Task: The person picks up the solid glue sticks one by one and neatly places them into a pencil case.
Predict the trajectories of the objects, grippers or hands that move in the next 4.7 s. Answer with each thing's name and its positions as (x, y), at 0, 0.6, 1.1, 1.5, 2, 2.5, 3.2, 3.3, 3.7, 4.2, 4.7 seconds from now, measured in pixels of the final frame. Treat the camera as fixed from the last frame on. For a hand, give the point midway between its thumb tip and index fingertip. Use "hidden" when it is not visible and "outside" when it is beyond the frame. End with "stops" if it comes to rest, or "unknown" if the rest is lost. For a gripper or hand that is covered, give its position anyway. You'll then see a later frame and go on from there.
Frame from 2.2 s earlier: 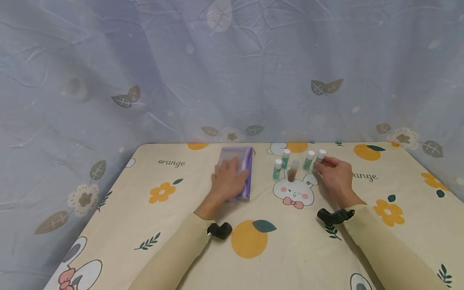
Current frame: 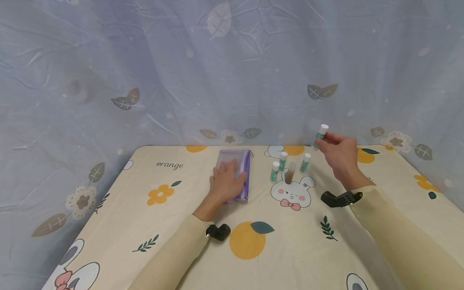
green glue stick with white cap: (320, 137) (315, 135) (312, 134) (306, 135) (295, 134) (279, 134) (268, 137) (267, 137) (268, 139) (268, 142) (261, 145)
right hand: (318, 136) (313, 134) (310, 134) (305, 133) (293, 133) (277, 134) (265, 136) (265, 136) (266, 138) (265, 140) (258, 145)

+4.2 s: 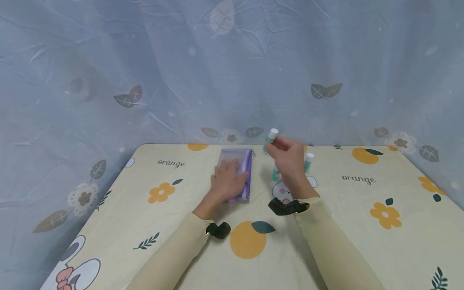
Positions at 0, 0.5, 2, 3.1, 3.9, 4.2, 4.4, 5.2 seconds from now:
green glue stick with white cap: (270, 141) (263, 145) (249, 164) (247, 165) (246, 167) (230, 164) stops
right hand: (268, 139) (260, 144) (247, 164) (243, 167) (242, 171) (244, 170) (245, 169) (247, 165)

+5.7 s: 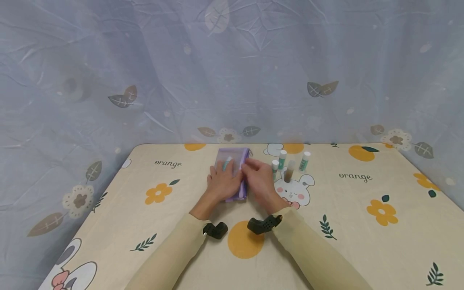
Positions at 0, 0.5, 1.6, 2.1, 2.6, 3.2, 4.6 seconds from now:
right hand: (244, 161) (243, 157) (243, 147) (251, 140) (264, 135) (281, 131) (315, 124)

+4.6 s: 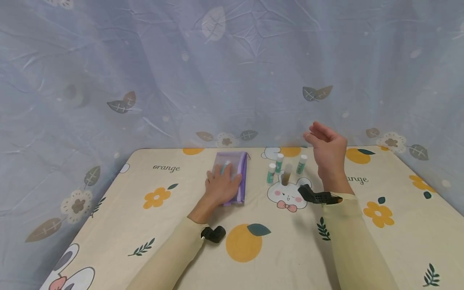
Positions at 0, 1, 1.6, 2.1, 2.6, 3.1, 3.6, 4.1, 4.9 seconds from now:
right hand: (310, 127) (308, 137) (304, 147) (303, 150) (301, 150) (301, 150) (300, 155) stops

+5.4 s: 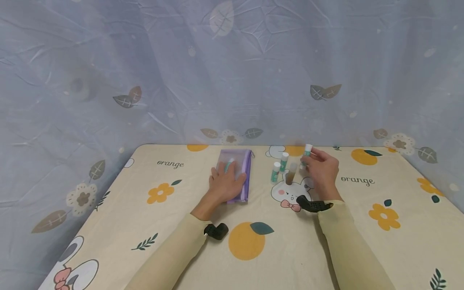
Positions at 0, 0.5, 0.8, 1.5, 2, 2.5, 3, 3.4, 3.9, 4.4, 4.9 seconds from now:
green glue stick with white cap: (305, 156) (306, 151) (305, 149) (302, 146) (301, 144) (294, 143) (285, 144) (274, 145) (259, 150) (253, 149) (255, 152)
right hand: (307, 151) (307, 145) (307, 143) (303, 139) (302, 138) (294, 137) (284, 139) (273, 141) (258, 144) (253, 144) (254, 146)

